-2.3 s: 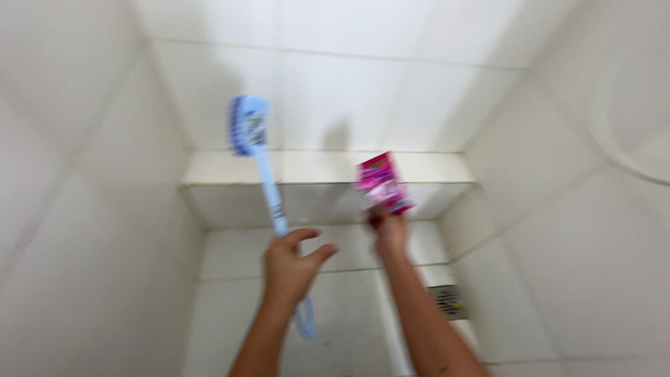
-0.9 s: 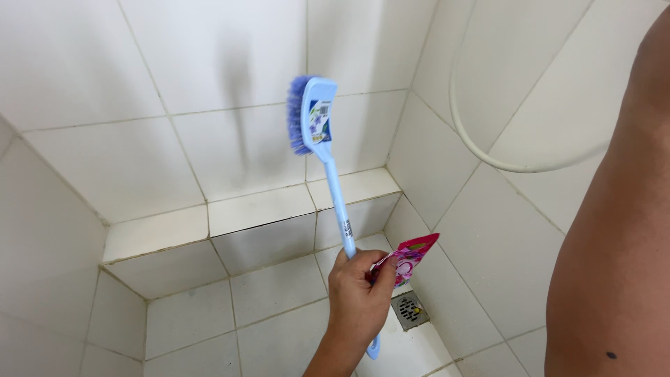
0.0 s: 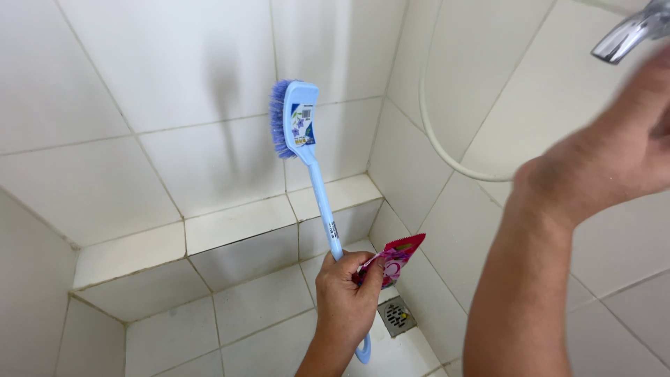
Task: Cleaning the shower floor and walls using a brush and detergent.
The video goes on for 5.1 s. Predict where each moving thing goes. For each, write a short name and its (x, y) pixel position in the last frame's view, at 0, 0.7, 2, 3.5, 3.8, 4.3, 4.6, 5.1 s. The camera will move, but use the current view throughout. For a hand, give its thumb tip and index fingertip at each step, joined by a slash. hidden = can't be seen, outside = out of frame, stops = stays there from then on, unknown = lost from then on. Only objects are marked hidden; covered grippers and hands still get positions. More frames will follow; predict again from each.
light blue long-handled scrub brush: (319, 192) (362, 137) (312, 167) (55, 279) (108, 276) (140, 266) (143, 265) (166, 257)
pink detergent sachet: (395, 260) (443, 217) (385, 232) (191, 306) (195, 309) (226, 312) (234, 327) (251, 326)
left hand: (379, 261)/(375, 259) (424, 217)/(419, 214) (368, 233)/(364, 230) (174, 323)/(169, 315) (184, 324)/(179, 314) (210, 316)/(205, 312) (220, 312)/(214, 312) (237, 317)/(230, 315)
right hand: outside/(633, 67) outside (609, 110)/(559, 123) (298, 193)/(297, 193) (275, 310)/(287, 316) (233, 277)/(231, 269) (214, 318)/(201, 344) (237, 310)/(219, 346)

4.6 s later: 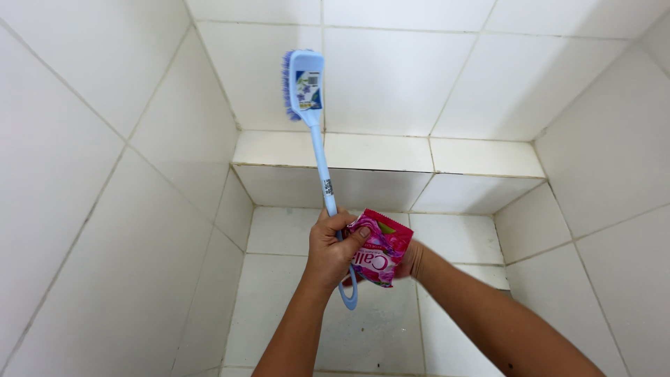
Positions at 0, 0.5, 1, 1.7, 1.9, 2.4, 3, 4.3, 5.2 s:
light blue long-handled scrub brush: (321, 162) (339, 163) (335, 160) (429, 229) (428, 225) (462, 235) (458, 251) (490, 276) (482, 273)
pink detergent sachet: (378, 248) (391, 255) (390, 259) (361, 242) (360, 233) (365, 244) (390, 251) (441, 283) (449, 292)
left hand: (369, 230)/(365, 227) (381, 241)/(375, 236) (384, 243)/(376, 235) (345, 229)/(344, 222) (344, 232)/(344, 227) (348, 239)/(350, 235) (372, 245)/(375, 243) (423, 277)/(425, 272) (432, 286)/(433, 281)
right hand: (360, 232)/(340, 249) (376, 235)/(354, 258) (381, 260)/(347, 267) (485, 244)/(483, 253) (477, 246)/(474, 248) (514, 262)/(512, 264) (497, 294)/(485, 276) (508, 331)/(516, 312) (497, 331)/(500, 311)

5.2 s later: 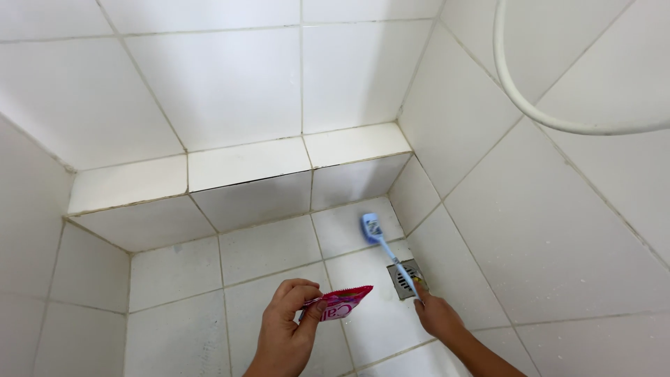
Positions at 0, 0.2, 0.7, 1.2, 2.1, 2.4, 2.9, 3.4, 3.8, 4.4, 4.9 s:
light blue long-handled scrub brush: (390, 254) (355, 278) (378, 256) (359, 235) (372, 256) (361, 254) (386, 262) (385, 254) (359, 247) (378, 273) (371, 270)
pink detergent sachet: (340, 303) (336, 298) (334, 294) (343, 294) (304, 289) (318, 282) (318, 281) (309, 288) (299, 285) (316, 282) (327, 278)
left hand: (322, 302)/(322, 296) (316, 299)/(318, 291) (316, 294)/(315, 286) (327, 292)/(328, 287) (287, 291)/(288, 282) (300, 282)/(303, 276) (301, 283)/(302, 275) (290, 292)/(290, 283) (280, 288)/(283, 281) (298, 282)/(301, 276) (310, 280)/(311, 275)
right hand: (415, 306)/(415, 285) (396, 324)/(389, 301) (414, 298)/(407, 278) (399, 260)/(388, 241) (386, 303)/(395, 281) (388, 299)/(386, 278) (395, 313)/(402, 292) (383, 301)/(396, 282) (355, 293)/(369, 276) (374, 326)/(388, 306) (380, 322)/(386, 302)

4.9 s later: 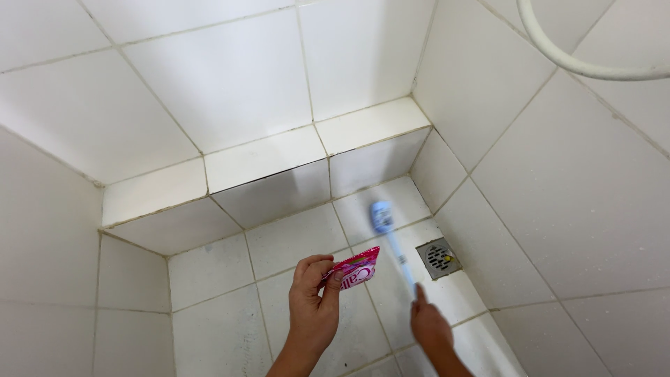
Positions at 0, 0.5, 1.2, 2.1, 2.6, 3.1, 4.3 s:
light blue long-handled scrub brush: (399, 254) (399, 253) (399, 253) (381, 233) (360, 245) (358, 260) (372, 258)
pink detergent sachet: (355, 269) (374, 267) (396, 272) (326, 266) (319, 270) (337, 275) (340, 279)
left hand: (338, 271)/(339, 267) (357, 270)/(355, 261) (380, 273)/(378, 266) (307, 271)/(307, 264) (299, 276)/(301, 269) (317, 277)/(319, 270) (318, 282)/(318, 280)
right hand: (412, 306)/(417, 285) (405, 306)/(413, 287) (408, 301)/(410, 281) (388, 279)/(394, 264) (382, 286)/(384, 268) (381, 304)/(382, 285) (390, 304)/(395, 283)

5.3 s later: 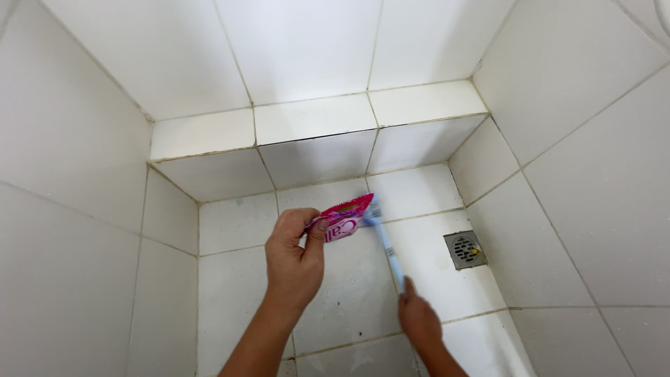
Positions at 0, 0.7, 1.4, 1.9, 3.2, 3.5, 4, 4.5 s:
light blue long-handled scrub brush: (387, 247) (277, 248) (235, 266) (302, 229) (390, 234) (408, 221) (445, 229) (420, 235)
pink detergent sachet: (344, 218) (336, 221) (351, 225) (344, 218) (372, 228) (374, 227) (372, 227) (366, 227)
left hand: (324, 220)/(322, 219) (317, 225)/(315, 221) (332, 230)/(333, 223) (324, 226)/(325, 218) (353, 226)/(352, 223) (356, 227)/(353, 226) (352, 227)/(352, 225) (348, 225)/(346, 224)
right hand: (408, 291)/(418, 275) (334, 296)/(338, 286) (273, 290)/(276, 273) (337, 271)/(341, 257) (401, 272)/(411, 258) (416, 262)/(424, 251) (443, 268)/(440, 273) (410, 268)/(401, 279)

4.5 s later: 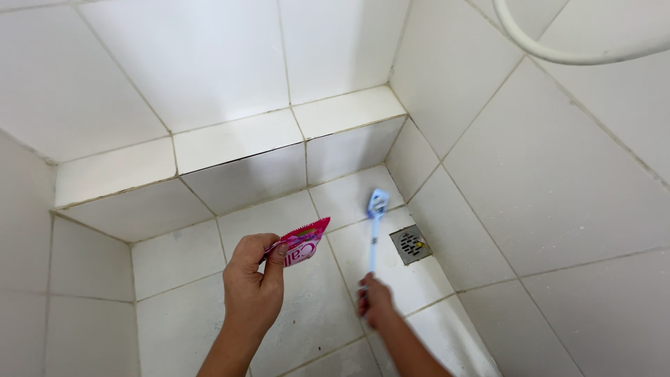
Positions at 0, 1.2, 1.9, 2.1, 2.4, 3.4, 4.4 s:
light blue long-handled scrub brush: (374, 238) (354, 228) (361, 265) (326, 267) (333, 258) (215, 287) (275, 219)
pink detergent sachet: (301, 243) (291, 241) (296, 239) (295, 238) (287, 239) (277, 234) (263, 233)
left hand: (283, 244)/(281, 243) (272, 245)/(270, 243) (275, 242)/(273, 240) (276, 239)/(275, 239) (267, 242)/(265, 239) (256, 242)/(258, 238) (241, 242)/(243, 235)
right hand: (370, 272)/(363, 284) (358, 261)/(357, 277) (362, 307)/(358, 325) (344, 309)/(343, 328) (345, 298)/(342, 318) (235, 323)/(248, 338) (327, 261)/(332, 274)

